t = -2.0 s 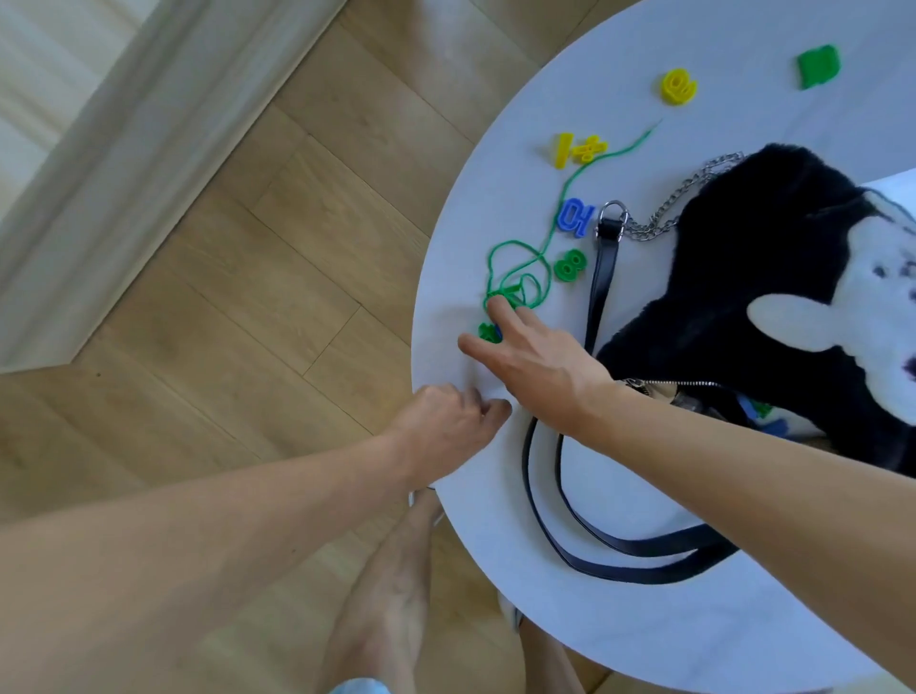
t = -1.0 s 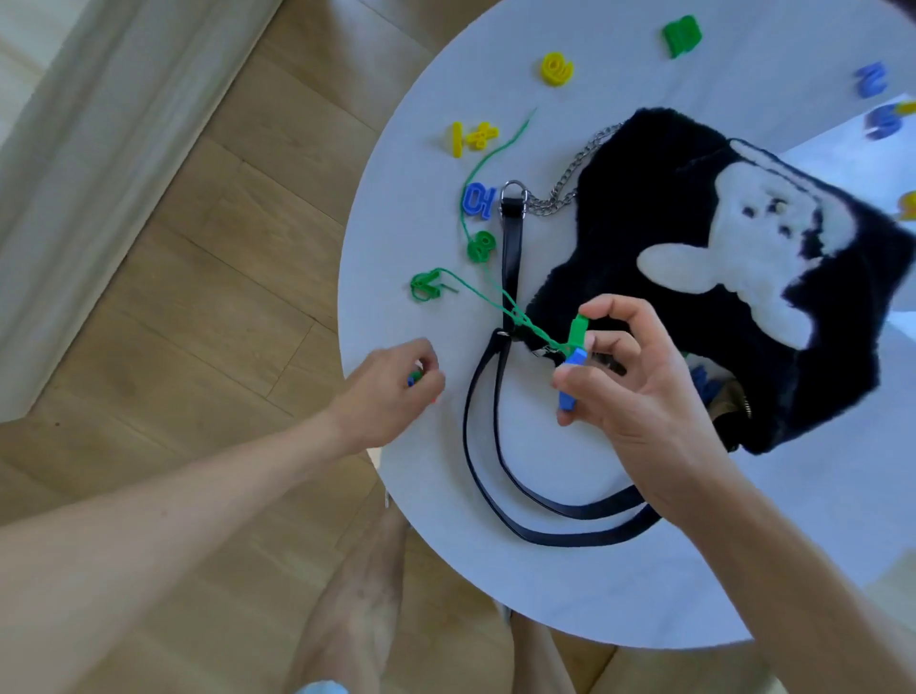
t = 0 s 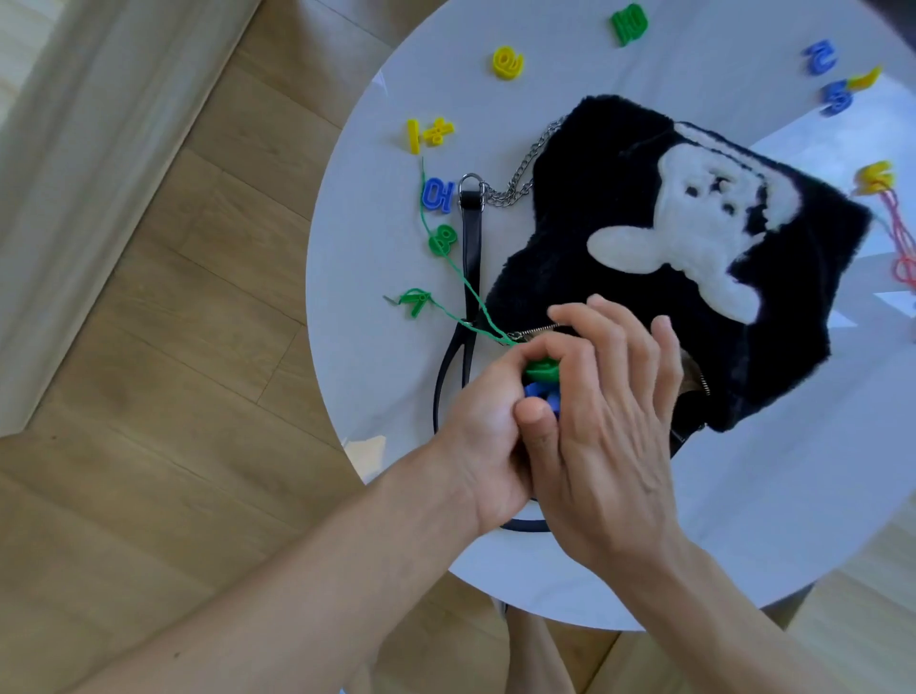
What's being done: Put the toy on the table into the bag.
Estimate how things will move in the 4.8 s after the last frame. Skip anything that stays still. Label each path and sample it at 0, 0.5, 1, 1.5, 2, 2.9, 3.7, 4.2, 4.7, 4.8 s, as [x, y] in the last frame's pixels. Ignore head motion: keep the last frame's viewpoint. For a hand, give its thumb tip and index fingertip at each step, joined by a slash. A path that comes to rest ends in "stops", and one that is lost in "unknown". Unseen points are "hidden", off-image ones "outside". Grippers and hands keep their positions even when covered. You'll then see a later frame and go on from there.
black furry bag with white bear: [684, 262] [684, 262] [684, 262] [684, 262] [684, 262] [665, 233] [680, 243] [690, 248] [654, 231] [654, 231]
green string with number beads: [541, 382] [471, 358] [482, 404] [520, 326] [625, 443] [766, 419] [687, 356] hidden hidden hidden
green plastic number 7: [414, 302] [414, 302] [414, 302] [414, 302] [414, 302] [414, 302] [414, 302] [414, 302] [399, 274] [365, 213]
left hand: [562, 353]/[599, 385] [481, 277]/[534, 297] [552, 316]/[476, 419] [539, 273]/[576, 298] [677, 386]/[673, 462] [797, 449]/[743, 441] [684, 329]/[707, 290] [505, 321]/[528, 316] [384, 273]/[392, 260] [356, 212]/[356, 186]
right hand: [538, 373]/[536, 354] [444, 356]/[450, 248] [490, 265]/[485, 285] [553, 328]/[531, 335] [698, 455]/[678, 454] [768, 301]/[770, 247] [785, 288]/[776, 256] [666, 313]/[673, 266] [452, 241]/[422, 214] [452, 240]/[427, 224]

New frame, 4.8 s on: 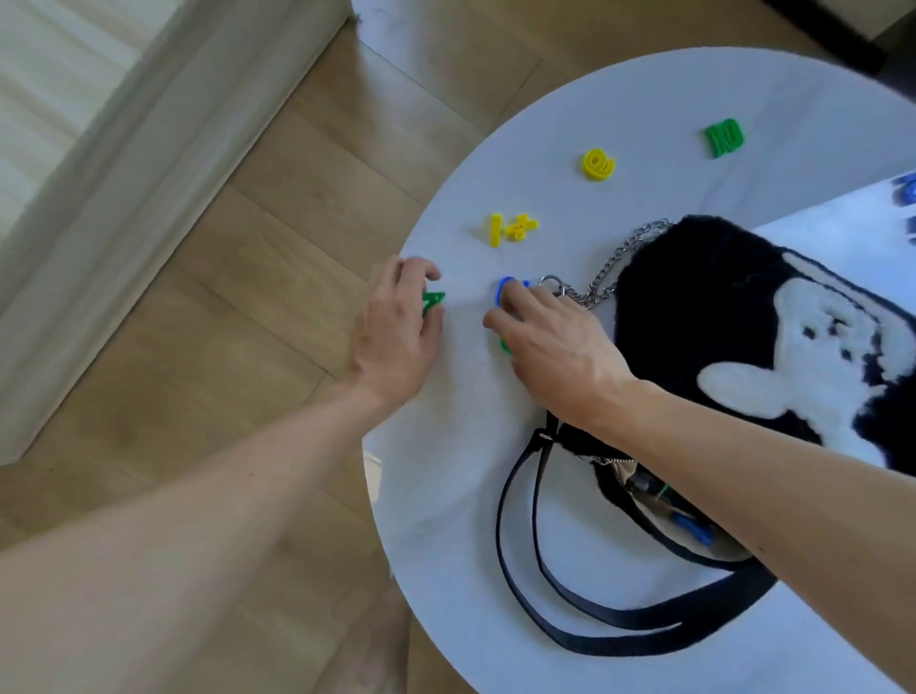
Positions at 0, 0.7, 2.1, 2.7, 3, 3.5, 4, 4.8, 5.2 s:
black furry bag with white bear: [773, 375] [773, 375] [773, 375] [773, 375] [773, 375] [773, 375] [773, 375] [780, 386] [764, 395]
green plastic number 7: [432, 299] [527, 208] hidden hidden hidden hidden hidden hidden hidden
green plastic number 8: [505, 345] [506, 301] [534, 237] [529, 230] [557, 232] [646, 283] hidden hidden hidden
blue plastic number 10: [510, 291] [499, 298] [525, 263] [535, 256] [559, 279] [607, 326] hidden hidden hidden
yellow plastic 1 and math symbol: [512, 227] [542, 228] [532, 206] [545, 209] [552, 211] [639, 257] hidden hidden hidden
round yellow plastic number: [597, 163] [597, 163] [597, 163] [550, 196] [543, 244] [627, 297] [724, 490] [870, 528] hidden
green plastic number 10: [724, 137] [724, 137] [724, 137] [724, 137] [724, 137] [730, 118] [744, 459] [819, 514] hidden
left hand: [431, 306]/[434, 280] [537, 217]/[535, 209] [545, 189]/[565, 208] [543, 183]/[579, 195] [558, 186]/[567, 214] [652, 235]/[682, 263] [749, 410]/[783, 467] [824, 499]/[880, 504] [804, 530]/[823, 529]
right hand: [528, 343]/[501, 321] [527, 303]/[513, 274] [599, 164]/[617, 120] [541, 213]/[555, 199] [681, 125]/[700, 86] [720, 137]/[757, 86] [833, 484]/[835, 398] outside [901, 519]/[907, 477]

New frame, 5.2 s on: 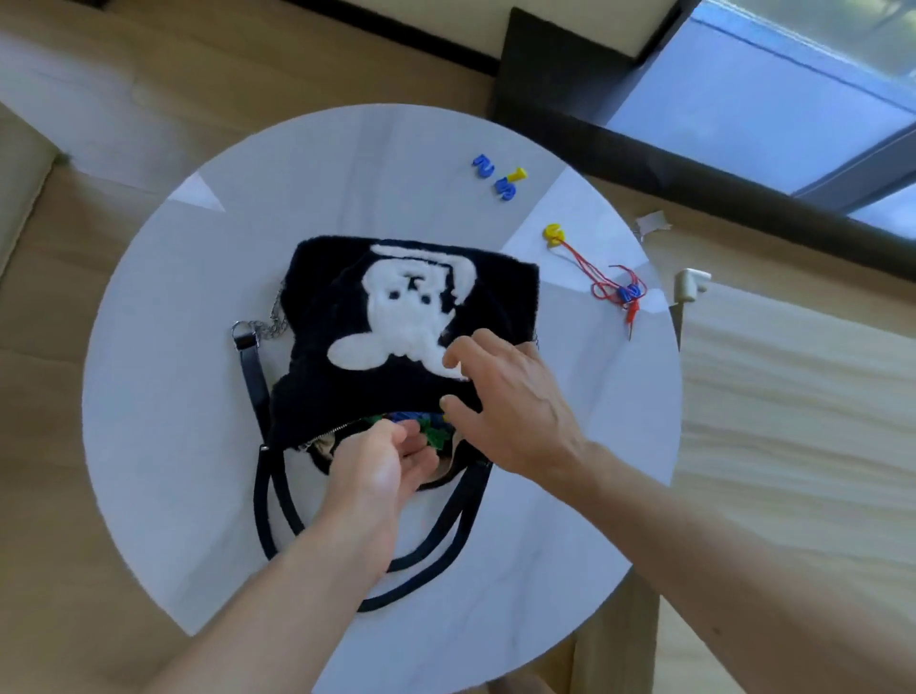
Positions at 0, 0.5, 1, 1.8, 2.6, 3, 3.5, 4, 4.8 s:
red string with number beads: [604, 280] [604, 280] [569, 272] [573, 273] [609, 320] [552, 387] [376, 456] [434, 407] [443, 418]
left hand: [398, 431]/[422, 424] [558, 221]/[558, 217] [521, 193]/[520, 165] [585, 270]/[587, 253] [620, 296]/[663, 301] [554, 345]/[598, 357] [361, 430]/[393, 441] [401, 405]/[433, 401] [413, 447]/[437, 417]
right hand: [449, 396]/[452, 367] [612, 294]/[662, 270] [602, 288]/[613, 251] [596, 274]/[597, 265] [667, 320]/[636, 289] [633, 431]/[573, 385] [438, 406]/[412, 378] [468, 380]/[451, 351] [463, 411]/[453, 387]

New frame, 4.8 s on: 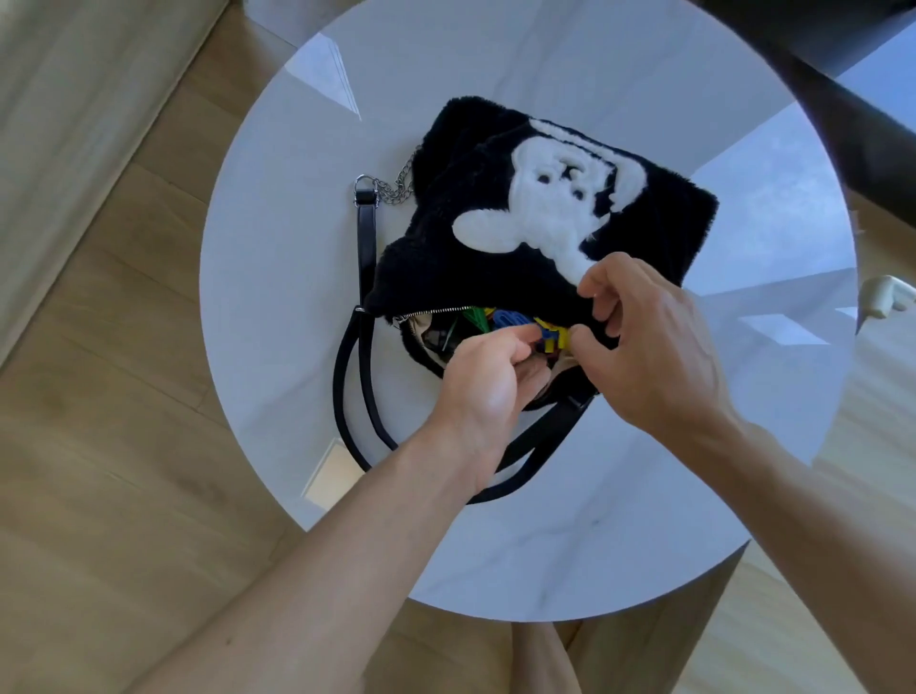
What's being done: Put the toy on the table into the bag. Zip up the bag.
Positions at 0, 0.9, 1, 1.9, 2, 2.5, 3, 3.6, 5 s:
black furry bag with white bear: [541, 240] [548, 252] [545, 251] [531, 240] [536, 244] [539, 244] [549, 256] [543, 255] [532, 257]
left hand: [516, 351]/[553, 327] [385, 314]/[376, 315] [384, 320]/[359, 314] [363, 260]/[340, 263] [364, 264]/[339, 263] [534, 383]/[561, 340] [605, 382]/[575, 361] [538, 355]/[541, 366] [373, 375]/[407, 299]
right hand: [586, 330]/[587, 296] [385, 327]/[374, 337] [386, 324]/[366, 339] [581, 381]/[581, 431] [582, 402]/[585, 451] [592, 405]/[603, 416] [600, 385]/[595, 383] [615, 395]/[611, 401] [546, 461]/[592, 393]

